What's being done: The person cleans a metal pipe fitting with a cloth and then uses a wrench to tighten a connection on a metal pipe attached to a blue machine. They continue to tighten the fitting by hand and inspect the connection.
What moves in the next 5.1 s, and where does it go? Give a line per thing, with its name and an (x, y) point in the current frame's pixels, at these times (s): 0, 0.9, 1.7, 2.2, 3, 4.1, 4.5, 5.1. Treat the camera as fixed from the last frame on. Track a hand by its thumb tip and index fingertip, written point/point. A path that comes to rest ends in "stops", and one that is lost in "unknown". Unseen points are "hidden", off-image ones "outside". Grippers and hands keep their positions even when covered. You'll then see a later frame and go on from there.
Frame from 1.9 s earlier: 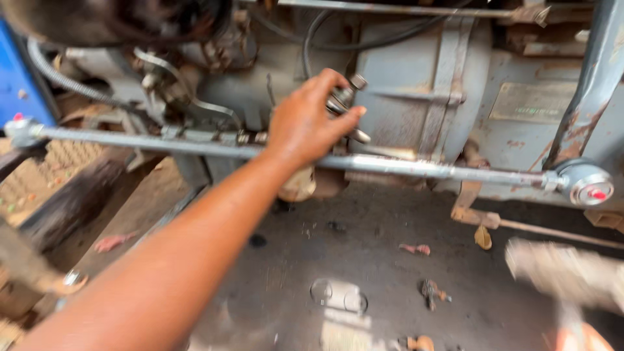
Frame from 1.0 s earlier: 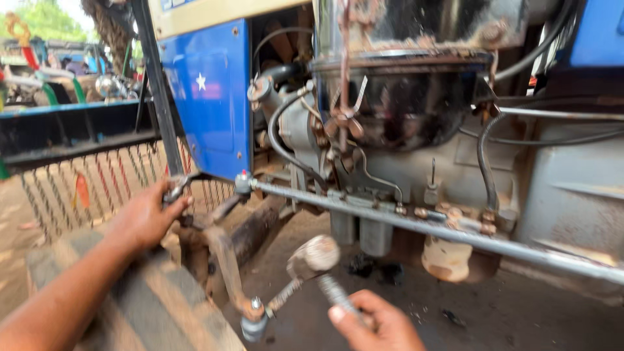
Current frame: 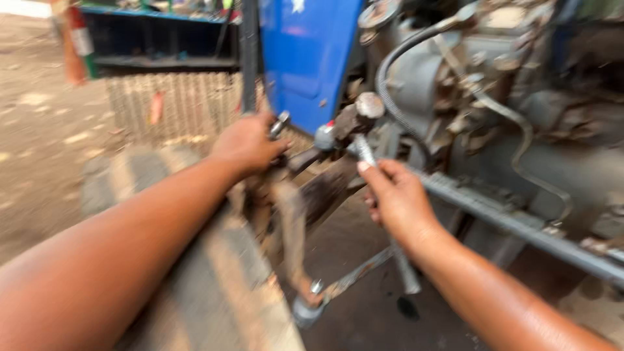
metal-handled hammer: (371, 164) (325, 176) (327, 160) (321, 167) (327, 167) (350, 179) (339, 180) (355, 174)
steel ball joint fitting (tie rod end): (277, 132) (269, 150) (264, 141) (264, 146) (292, 143) (303, 161) (297, 159) (299, 166)
left hand: (292, 145)/(276, 120) (283, 168)/(275, 138) (276, 159)/(266, 134) (272, 164)/(261, 131) (289, 171)/(290, 153) (301, 179)/(309, 161) (292, 180)/(307, 162) (289, 183)/(321, 137)
right hand: (363, 169)/(362, 178) (320, 177)/(319, 150) (315, 153)/(322, 125) (316, 170)/(317, 147) (316, 173)/(330, 148) (329, 189)/(355, 162) (330, 182)/(348, 162) (338, 181)/(363, 163)

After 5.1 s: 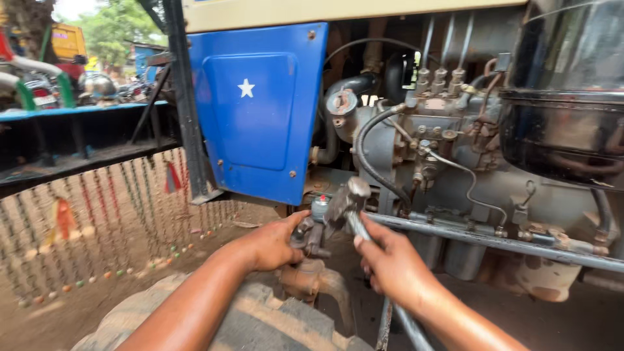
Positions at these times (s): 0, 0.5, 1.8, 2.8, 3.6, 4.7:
metal-handled hammer: (361, 232) (358, 240) (369, 208) (348, 255) (356, 248) (360, 252)
steel ball joint fitting (tie rod end): (302, 239) (307, 240) (302, 236) (297, 251) (294, 251) (300, 257)
left hand: (302, 259)/(310, 206) (304, 259)/(314, 200) (315, 248)/(304, 209) (319, 226)/(299, 236) (320, 226)/(307, 244) (326, 229)/(303, 238)
right hand: (354, 243)/(358, 219) (358, 243)/(355, 219) (363, 217)/(366, 189) (350, 260)/(353, 227) (358, 253)/(352, 236) (360, 259)/(360, 227)

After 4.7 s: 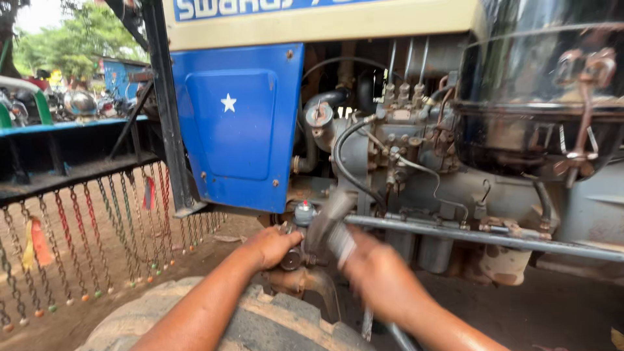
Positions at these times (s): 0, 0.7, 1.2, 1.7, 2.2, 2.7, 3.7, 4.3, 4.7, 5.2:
metal-handled hammer: (343, 246) (362, 206) (339, 255) (345, 234) (376, 180) (378, 194) (336, 243) hidden hidden hidden
steel ball joint fitting (tie rod end): (291, 255) (280, 252) (283, 249) (283, 252) (282, 252) (281, 253) (279, 248) (281, 249) (285, 219) (306, 210)
left hand: (313, 228)/(292, 240) (298, 226)/(290, 252) (305, 223)/(291, 242) (306, 225)/(292, 242) (302, 226)/(293, 250) (310, 222)/(301, 237) (295, 225)/(278, 248) (295, 236)/(282, 242) (299, 211)/(289, 213) (321, 210)/(298, 201)
right hand: (344, 251)/(343, 225) (358, 226)/(358, 196) (339, 252)/(334, 232) (349, 238)/(348, 214) (378, 185)/(373, 176) (368, 202)/(366, 188) (331, 242)/(326, 224) outside (379, 231)/(369, 238) (327, 204)/(329, 238)

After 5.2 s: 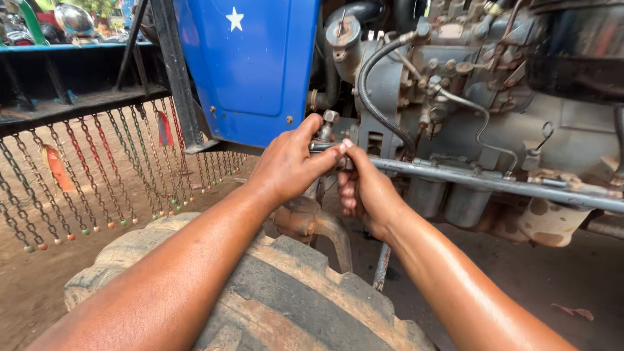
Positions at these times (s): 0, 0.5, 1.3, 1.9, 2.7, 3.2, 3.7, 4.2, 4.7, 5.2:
steel ball joint fitting (tie rod end): (325, 148) (314, 157) (312, 158) (308, 154) (313, 155) (312, 154) (313, 152) (319, 157) (303, 174) (299, 183)
left hand: (342, 148)/(317, 138) (321, 123)/(318, 143) (318, 127)/(318, 152) (318, 119)/(311, 143) (320, 122)/(314, 144) (321, 120)/(314, 142) (326, 122)/(313, 137) (332, 130)/(319, 145) (310, 148)/(301, 162) (302, 160)/(292, 168)
right hand: (348, 142)/(348, 180) (334, 136)/(336, 165) (329, 144)/(328, 162) (326, 152)/(327, 152) (332, 146)/(336, 166) (330, 149)/(332, 153) (331, 148)/(332, 146) (344, 161)/(342, 158) (338, 168)/(331, 178) (322, 180)/(321, 182)

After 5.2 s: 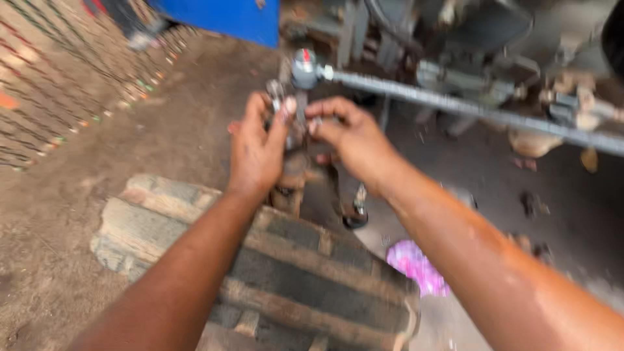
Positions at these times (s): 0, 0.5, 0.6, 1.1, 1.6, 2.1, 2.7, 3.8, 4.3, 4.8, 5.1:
steel ball joint fitting (tie rod end): (290, 127) (291, 136) (293, 148) (289, 141) (295, 155) (292, 110) (303, 118) (300, 73) (310, 69) (323, 80) (329, 88)
left hand: (291, 105)/(280, 106) (303, 134)/(299, 121) (296, 136)/(297, 126) (282, 122)/(281, 126) (293, 137)/(289, 134) (289, 92)/(286, 99) (306, 99)/(293, 98) (300, 37)/(298, 54) (315, 28)/(307, 48) (330, 49)/(322, 64) (334, 58)/(320, 63)
right hand: (315, 123)/(313, 118) (337, 146)/(334, 144) (329, 135)/(323, 160) (320, 137)/(309, 168) (320, 145)/(330, 157) (316, 99)/(314, 117) (330, 103)/(329, 119) (329, 66)/(325, 90) (343, 63)/(342, 90) (355, 81)/(347, 107) (362, 91)/(345, 130)

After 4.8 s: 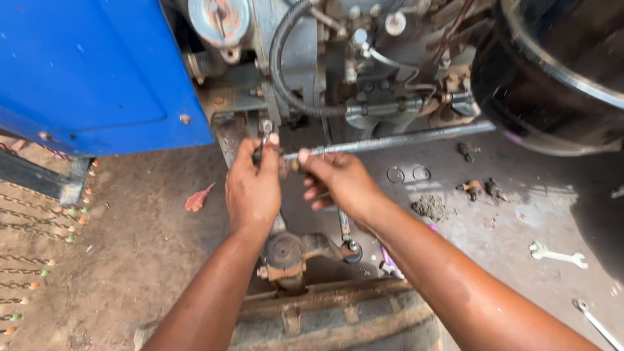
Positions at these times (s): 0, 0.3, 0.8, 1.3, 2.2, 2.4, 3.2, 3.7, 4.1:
steel ball joint fitting (tie rod end): (277, 163) (284, 166) (285, 166) (285, 179) (277, 169) (269, 179) (264, 166) (269, 158) (263, 156)
left hand: (274, 141)/(268, 149) (281, 148)/(268, 150) (282, 143)/(271, 149) (279, 165)/(280, 170) (272, 145)/(268, 158) (266, 149)/(268, 171) (278, 187)/(262, 151) (281, 192)/(251, 131) (264, 186)/(250, 126)
right hand: (303, 154)/(304, 172) (311, 156)/(309, 187) (307, 153)/(313, 184) (305, 164)/(315, 188) (302, 159)/(299, 182) (277, 175)/(281, 167) (298, 144)/(297, 167) (304, 132)/(298, 148) (300, 132)/(296, 149)

